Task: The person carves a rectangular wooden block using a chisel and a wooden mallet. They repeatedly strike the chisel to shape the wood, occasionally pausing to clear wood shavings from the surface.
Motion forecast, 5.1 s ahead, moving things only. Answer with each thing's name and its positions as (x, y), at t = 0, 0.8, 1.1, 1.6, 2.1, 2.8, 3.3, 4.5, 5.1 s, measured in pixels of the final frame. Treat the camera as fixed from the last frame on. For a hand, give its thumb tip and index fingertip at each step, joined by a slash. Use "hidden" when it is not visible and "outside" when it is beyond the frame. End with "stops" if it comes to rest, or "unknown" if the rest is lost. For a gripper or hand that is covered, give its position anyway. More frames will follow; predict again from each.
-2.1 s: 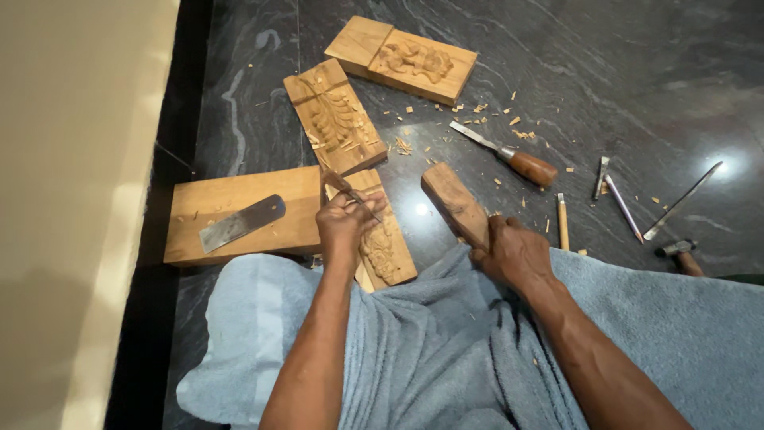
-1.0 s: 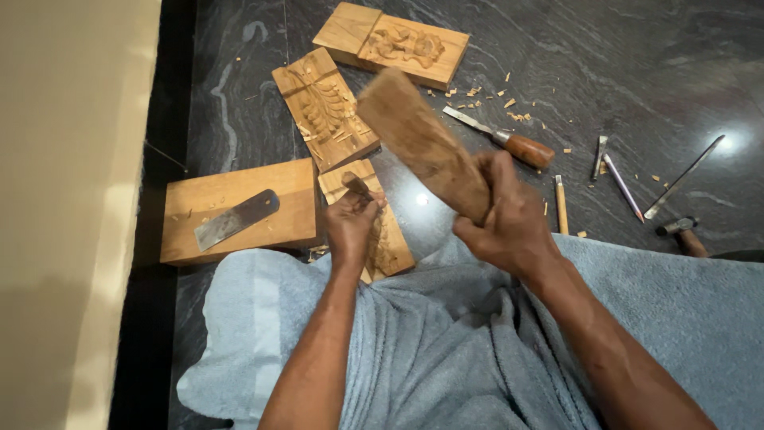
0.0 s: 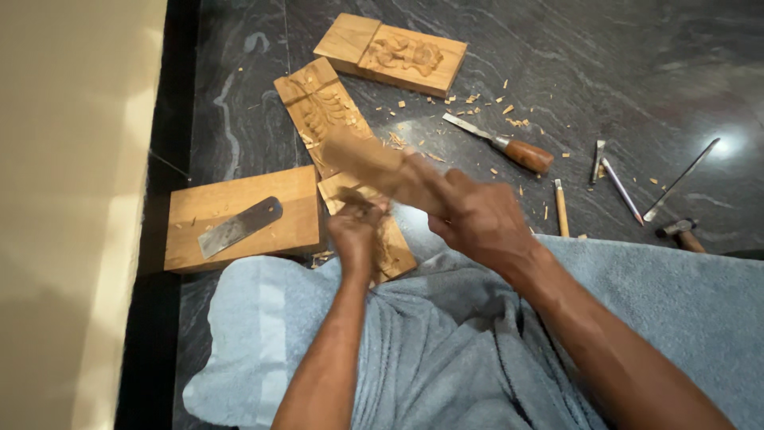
wooden mallet: (392, 174) (445, 150) (440, 149) (389, 165) (422, 136) (391, 152) (385, 161) (416, 138) (392, 176)
small carving chisel with dark handle: (363, 203) (355, 195) (361, 195) (372, 194) (341, 194) (362, 195) (371, 194) (352, 196) (372, 201)
left hand: (379, 203)/(378, 198) (370, 197)/(373, 194) (377, 198)/(380, 195) (384, 198)/(378, 189) (360, 193)/(363, 189) (378, 198)/(377, 196) (379, 197)/(376, 186) (368, 197)/(371, 198) (382, 201)/(378, 185)
right hand: (431, 214)/(410, 149) (467, 209)/(480, 134) (462, 211)/(473, 136) (438, 196)/(403, 147) (445, 201)/(457, 121) (432, 201)/(422, 138) (438, 199)/(406, 153) (448, 199)/(450, 125) (438, 208)/(411, 156)

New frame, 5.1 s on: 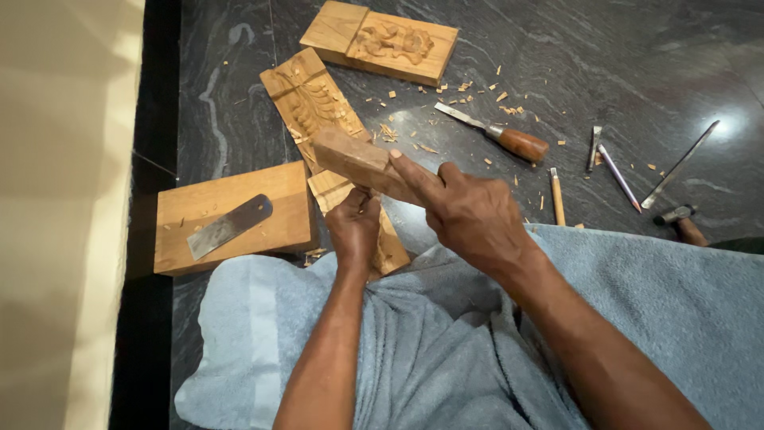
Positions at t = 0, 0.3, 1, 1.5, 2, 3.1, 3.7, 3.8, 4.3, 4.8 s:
wooden mallet: (382, 171) (383, 166) (400, 138) (406, 124) (368, 169) (438, 182) (444, 195) stops
small carving chisel with dark handle: (364, 197) (365, 192) (330, 192) (355, 192) (360, 196) (379, 182) (412, 226) (404, 227) (391, 231) (387, 231)
left hand: (375, 196)/(371, 181) (374, 198)/(369, 186) (356, 195)/(356, 189) (372, 196)/(374, 193) (373, 203)/(370, 190) (370, 195)/(375, 180) (339, 174)/(317, 153) (349, 175)/(328, 156) (344, 170)/(332, 161) (344, 170)/(332, 165)
right hand: (430, 202)/(399, 150) (433, 202)/(400, 150) (436, 196)/(429, 126) (445, 185)/(443, 110) (417, 204)/(386, 159) (440, 213)/(454, 152) (413, 231)/(407, 210) (410, 238)/(398, 214) (398, 245)/(384, 221) (393, 244)/(379, 223)

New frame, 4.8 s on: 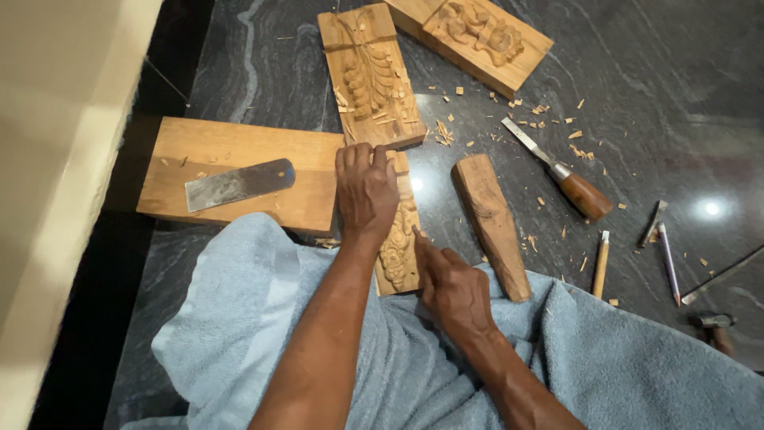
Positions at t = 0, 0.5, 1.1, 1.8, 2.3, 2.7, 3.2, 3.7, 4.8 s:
small carving chisel with dark handle: (424, 247) (422, 248) (419, 247) (427, 243) (427, 238) (437, 246) (425, 244) (454, 244) (423, 255)
left hand: (395, 163)/(383, 153) (384, 163)/(381, 155) (385, 169)/(384, 158) (380, 167)/(382, 150) stops
right hand: (426, 264)/(419, 237) (424, 260)/(417, 237) (424, 266)/(415, 238) (435, 265)/(425, 235) (436, 269)/(423, 234) (446, 254)/(437, 231) (429, 261)/(422, 239) (453, 246)/(448, 231) (429, 266)/(420, 247)

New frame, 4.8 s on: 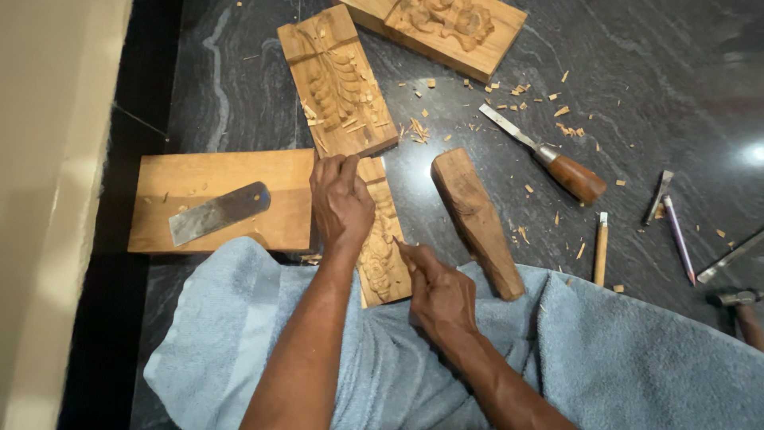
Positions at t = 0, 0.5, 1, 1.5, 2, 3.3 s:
right hand: (416, 265)/(405, 247) (409, 264)/(403, 248) (409, 267)/(399, 249) (413, 250)/(407, 230) (411, 268)/(405, 253) (404, 271)/(398, 259)

